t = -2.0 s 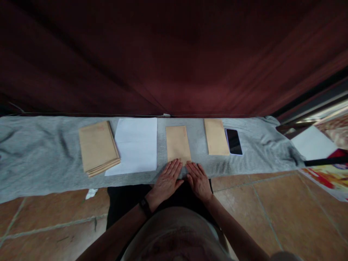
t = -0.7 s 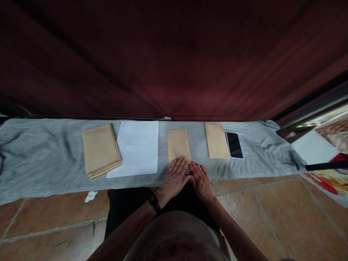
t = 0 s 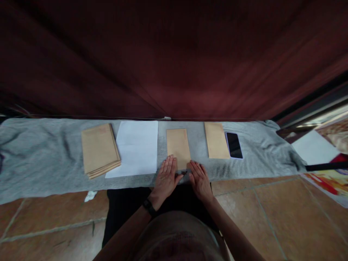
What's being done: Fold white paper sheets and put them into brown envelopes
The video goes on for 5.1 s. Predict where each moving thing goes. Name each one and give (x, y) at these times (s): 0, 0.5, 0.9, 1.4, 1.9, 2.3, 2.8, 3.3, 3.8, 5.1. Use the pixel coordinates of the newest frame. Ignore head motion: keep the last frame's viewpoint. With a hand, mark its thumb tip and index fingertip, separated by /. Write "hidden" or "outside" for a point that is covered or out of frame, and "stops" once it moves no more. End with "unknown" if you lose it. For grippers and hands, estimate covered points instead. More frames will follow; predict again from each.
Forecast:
left hand: (181, 175)/(176, 160) (181, 176)/(181, 162) (182, 177)/(182, 163) (181, 177)/(180, 162) (179, 177)/(177, 163) (176, 167)/(176, 158) (179, 160)/(180, 164) (184, 180)/(185, 170) (179, 181)/(182, 167) (174, 165)/(167, 153)
right hand: (190, 175)/(188, 164) (183, 171)/(184, 158) (187, 172)/(190, 159) (187, 177)/(188, 164) (192, 168)/(192, 162) (192, 162)/(189, 160) (185, 164)/(182, 161) (190, 165)/(189, 161) (180, 176)/(178, 164) (182, 176)/(182, 163)

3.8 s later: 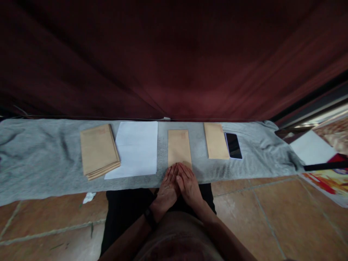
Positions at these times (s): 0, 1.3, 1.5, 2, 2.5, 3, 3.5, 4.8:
brown envelope: (179, 149) (180, 148) (184, 147) (224, 139) (220, 141) stops
left hand: (179, 182)/(182, 168) (174, 166)/(167, 154) (184, 164)/(178, 153) (182, 168)/(184, 163) (180, 172)/(184, 169) (180, 174)/(185, 171) (161, 171)/(153, 160) (143, 166)/(140, 170)
right hand: (180, 177)/(179, 165) (182, 177)/(182, 164) (189, 171)/(187, 159) (224, 155)/(224, 161) (219, 153)/(218, 158) (218, 153)/(215, 158) (211, 161)/(208, 163) (207, 163)/(204, 162)

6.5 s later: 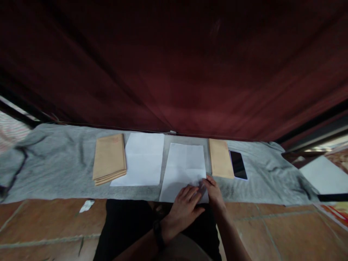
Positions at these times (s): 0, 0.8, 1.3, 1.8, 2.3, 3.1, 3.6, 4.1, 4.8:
white paper sheet: (185, 171) (186, 169) (186, 168) (186, 169) (187, 170) (196, 163) (187, 166) stops
left hand: (202, 207)/(201, 197) (186, 187)/(187, 176) (183, 180)/(181, 167) (182, 195)/(179, 179) (175, 191)/(179, 188) (170, 166)/(168, 168) (170, 169)/(171, 169) (171, 174)/(171, 164) (186, 177)/(179, 164)
right hand: (202, 179)/(200, 178) (200, 177)/(200, 167) (189, 178)/(190, 167) (201, 190)/(203, 177) (208, 197)/(201, 186) (227, 137)/(224, 137) (194, 174)/(193, 164) (194, 183)/(192, 173) (199, 189)/(199, 177)

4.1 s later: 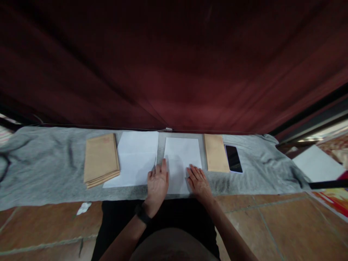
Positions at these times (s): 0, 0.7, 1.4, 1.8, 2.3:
left hand: (166, 172)/(166, 162) (181, 174)/(174, 161) (180, 194)/(181, 180) (174, 191)/(181, 182) (179, 175)/(178, 162)
right hand: (190, 179)/(187, 169) (195, 186)/(194, 173) (201, 194)/(198, 181) (198, 197)/(195, 182) (184, 165)/(182, 155)

